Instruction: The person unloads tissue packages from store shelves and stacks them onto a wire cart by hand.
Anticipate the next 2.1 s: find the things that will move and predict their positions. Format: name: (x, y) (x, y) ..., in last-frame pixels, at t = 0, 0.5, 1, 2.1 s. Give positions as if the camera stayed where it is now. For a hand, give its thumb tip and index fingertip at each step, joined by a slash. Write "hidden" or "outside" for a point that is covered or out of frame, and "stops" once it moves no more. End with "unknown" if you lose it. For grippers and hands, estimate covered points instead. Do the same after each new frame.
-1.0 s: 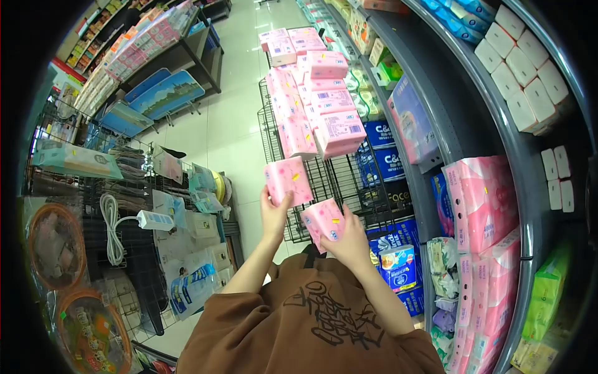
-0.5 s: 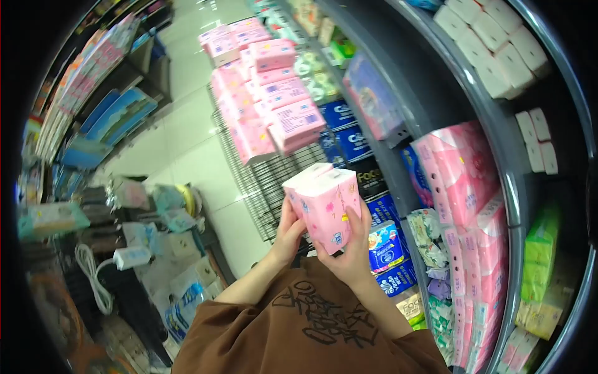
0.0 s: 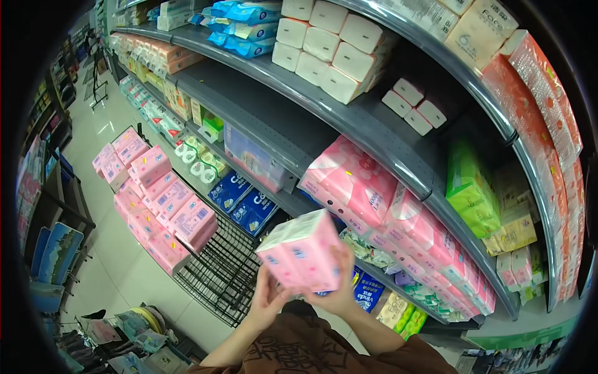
pink tissue pack: (279, 251) (413, 91) (412, 81) (407, 79)
pink tissue pack: (310, 253) (436, 85) (419, 65) (418, 64)
left hand: (290, 293)/(274, 259) (260, 288)/(258, 271) (251, 280)/(245, 266) (177, 203)/(156, 204)
right hand: (305, 287)/(335, 247) (422, 104)/(455, 89) (403, 64)/(429, 47) (299, 296)/(294, 288)

